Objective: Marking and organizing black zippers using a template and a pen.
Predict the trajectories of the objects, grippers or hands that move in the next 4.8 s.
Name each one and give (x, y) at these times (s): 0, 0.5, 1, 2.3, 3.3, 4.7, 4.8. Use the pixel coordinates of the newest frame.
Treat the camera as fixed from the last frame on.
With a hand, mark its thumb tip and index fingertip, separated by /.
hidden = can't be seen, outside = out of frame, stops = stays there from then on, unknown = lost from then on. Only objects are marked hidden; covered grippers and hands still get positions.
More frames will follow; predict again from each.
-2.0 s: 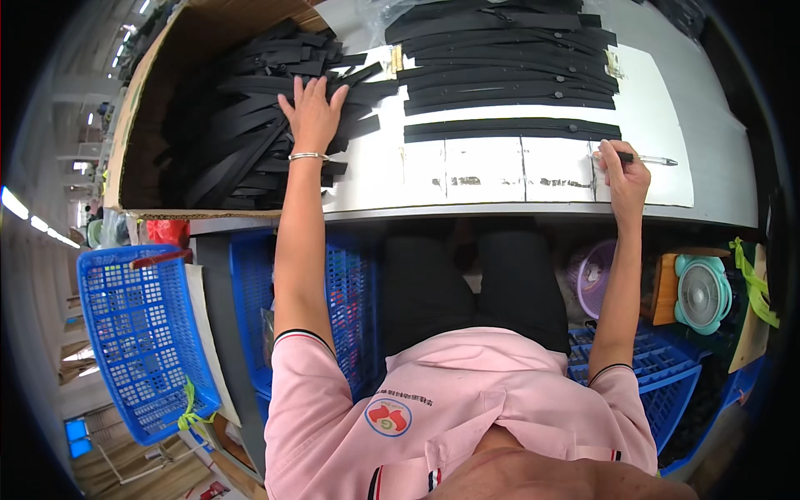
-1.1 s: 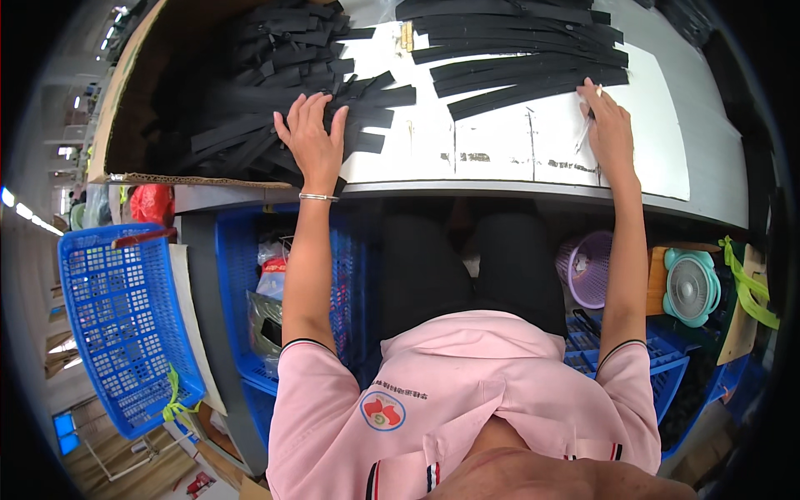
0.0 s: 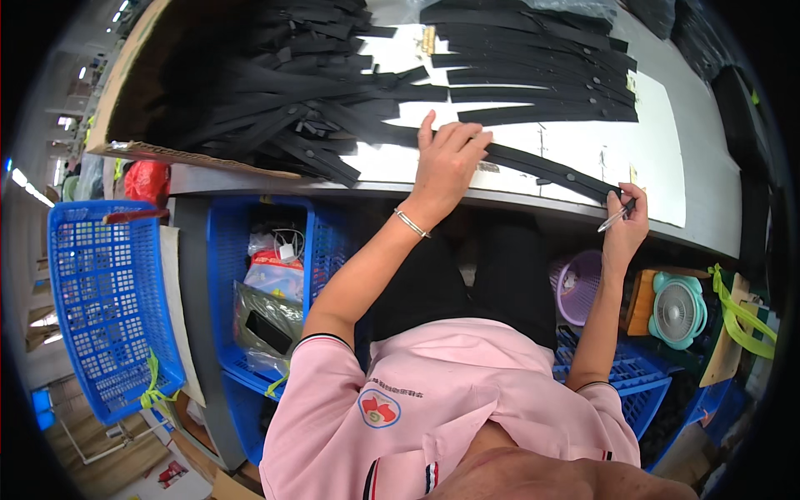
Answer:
pen with black grip: (619, 214) (638, 229) (631, 208) (524, 134) (511, 141) (580, 148) (582, 150)
black zipper: (506, 156) (538, 172) (540, 166) (530, 158) stops
left hand: (482, 154)/(489, 137) (471, 192)/(456, 149) (453, 187)/(434, 143) (479, 191)/(457, 147) (479, 191)/(457, 146) (534, 175)/(535, 156) (530, 168)/(531, 160)
right hand: (609, 193)/(617, 185) (630, 205)/(638, 197) (623, 194)/(640, 187) (481, 130)/(481, 136) (472, 147)/(479, 156) (547, 141)/(548, 149) (548, 142)/(549, 150)

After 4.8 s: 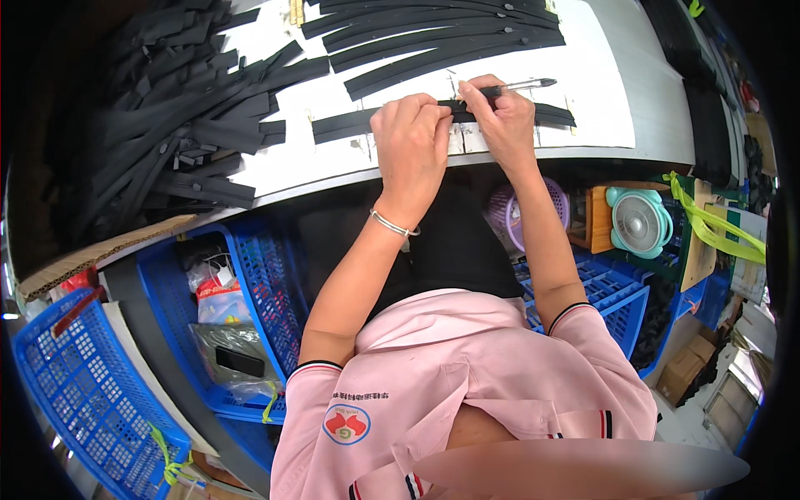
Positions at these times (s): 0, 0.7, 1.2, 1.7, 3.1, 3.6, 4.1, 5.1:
pen with black grip: (506, 87) (542, 99) (575, 105) (568, 103) (591, 118) (591, 121) (590, 112) (529, 170)
black zipper: (448, 111) (456, 110) (453, 110) (444, 107) (438, 109) (435, 48) stops
black zipper: hidden hidden hidden hidden hidden hidden (223, 75) (418, 114)
left hand: (448, 120)/(448, 112) (444, 120)/(443, 115) (445, 121)/(443, 114) (519, 114)/(519, 107) (495, 148)/(490, 117) (407, 66)/(411, 46) (245, 71)/(237, 59) (481, 113)/(479, 99)
right hand: (463, 87)/(466, 94) (499, 99)/(490, 106) (542, 93)/(535, 96) (537, 92)/(533, 98) (556, 108)/(547, 112) (560, 103)/(551, 102) (556, 95)/(547, 99) (523, 138)/(533, 118)

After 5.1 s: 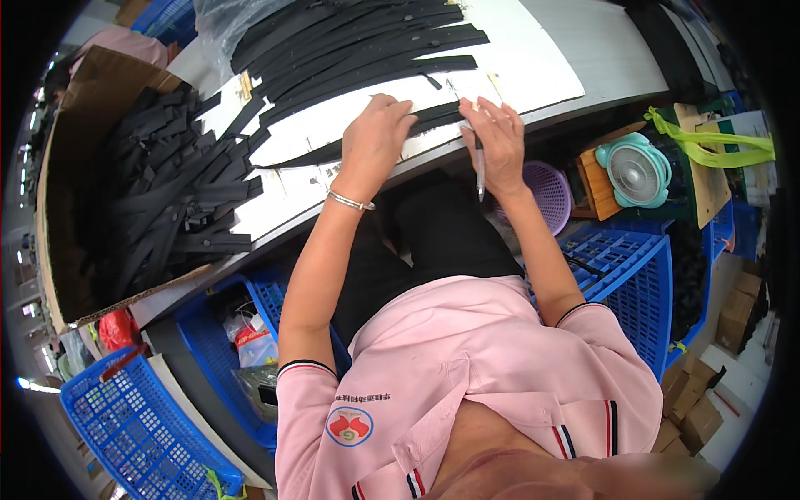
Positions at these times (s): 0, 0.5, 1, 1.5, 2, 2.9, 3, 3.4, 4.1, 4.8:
pen with black grip: (479, 156) (472, 149) (519, 140) (511, 130) (361, 122) (355, 132) (357, 130) (435, 92) (430, 95) (452, 92)
black zipper: (362, 141) (366, 146) (385, 138) (395, 128) (378, 133) (378, 134) (380, 135) (377, 136) (385, 134) (386, 134)
left hand: (414, 122)/(411, 110) (415, 123)/(416, 111) (358, 180)/(329, 156) unknown
right hand: (465, 129)/(463, 107) (458, 139)/(459, 111) (497, 121)/(496, 101) (488, 109)/(482, 87) (330, 142)/(336, 145) (332, 155)/(340, 159) (334, 154)/(341, 160) (399, 102)/(399, 108) (396, 106)/(400, 112) (422, 110)/(421, 122)

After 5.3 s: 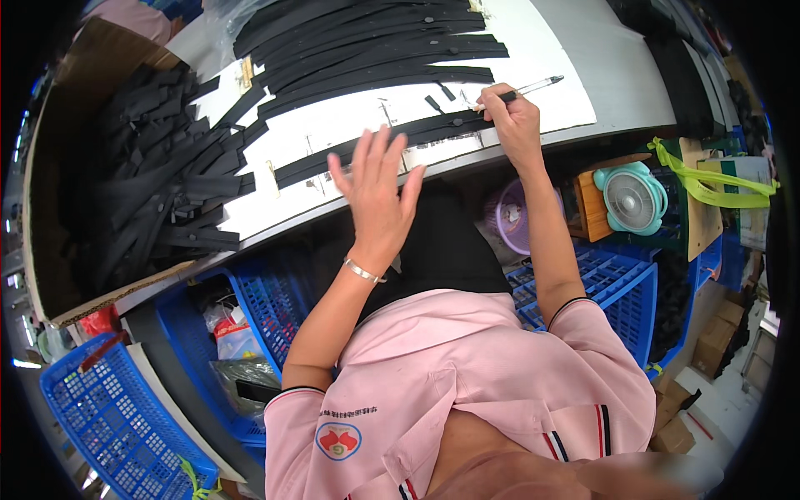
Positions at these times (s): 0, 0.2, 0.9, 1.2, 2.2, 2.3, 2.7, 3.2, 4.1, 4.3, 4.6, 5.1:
pen with black grip: (516, 92) (511, 93) (508, 98) (503, 97) (534, 108) (533, 96) (502, 129) (458, 176) (516, 152) (520, 148) (488, 128) (356, 117)
black zipper: (390, 139) (386, 140) (389, 139) (386, 139) (375, 95) stops
black zipper: hidden hidden hidden hidden hidden hidden (278, 145) (351, 155) (386, 130) (387, 134) (390, 135) hidden
left hand: (418, 171)/(403, 138) (459, 133)/(456, 121) (462, 128)/(461, 120) (461, 129)/(460, 120) (246, 199)/(250, 162) (222, 202)/(222, 180) (330, 138)/(332, 127) (431, 127)/(436, 110) (341, 181)/(302, 156) (340, 187)/(301, 160) (348, 186)/(306, 162) unknown
right hand: (483, 93)/(479, 102) (479, 93)/(474, 102) (479, 105)/(475, 112) (475, 107)/(474, 114) (504, 97)/(498, 100) (505, 94)/(497, 97) (518, 81)/(503, 82) (446, 153)/(445, 137) (500, 128)/(499, 110) (505, 127)/(504, 108) (432, 119)/(423, 109) (321, 139)/(332, 143)

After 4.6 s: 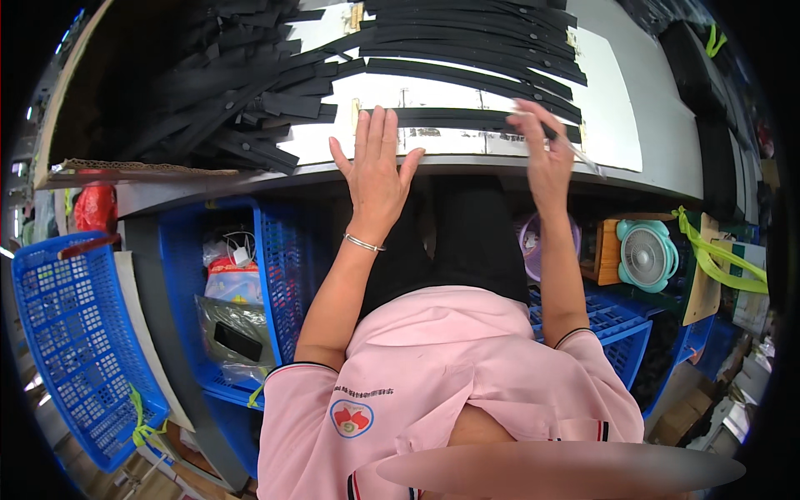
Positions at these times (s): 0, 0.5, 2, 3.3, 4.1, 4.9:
pen with black grip: (565, 141) (453, 91) (527, 103) (526, 107) (580, 117) (572, 116)
right hand: (522, 118)/(514, 107) (414, 99)/(419, 107) (495, 99)/(492, 105) (498, 111)/(494, 118) (554, 108)/(548, 115) (548, 116)/(544, 125)

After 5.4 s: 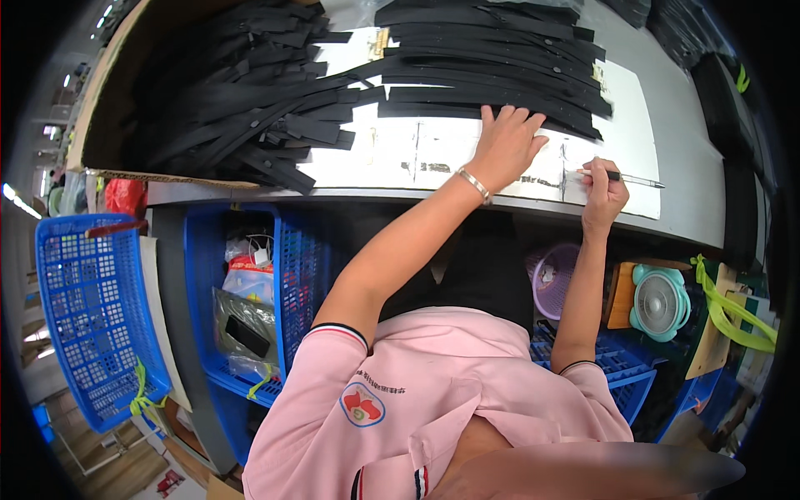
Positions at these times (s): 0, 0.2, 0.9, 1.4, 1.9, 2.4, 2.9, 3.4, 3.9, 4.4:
pen with black grip: (619, 176) (617, 176) (609, 174) (610, 175) (529, 213) (568, 216) (537, 213) (556, 222) (586, 217) (597, 218)
black zipper: (490, 112) (493, 116) (492, 120) (492, 120) (492, 120) (492, 120) (498, 73) (494, 84) stops
black zipper: hidden hidden (298, 94) (314, 130) (431, 151) (443, 158) (442, 165) (455, 162) (489, 149) (489, 158)
left hand: (543, 144)/(538, 121) (519, 126)/(515, 110) (360, 85)/(359, 78) (423, 131)/(424, 122) (480, 185)/(480, 158) (502, 177)/(504, 151) (528, 85)/(536, 64) (499, 178)/(493, 131) (430, 188)/(407, 141) (432, 191)/(417, 150)
right hand: (594, 162)/(587, 164) (593, 160)/(584, 163) (587, 149)/(581, 137) (590, 150)/(584, 138) (526, 190)/(535, 172) (563, 192)/(575, 177) (532, 193)/(540, 175) (553, 196)/(560, 178) (580, 195)/(588, 183) (586, 195)/(593, 183)

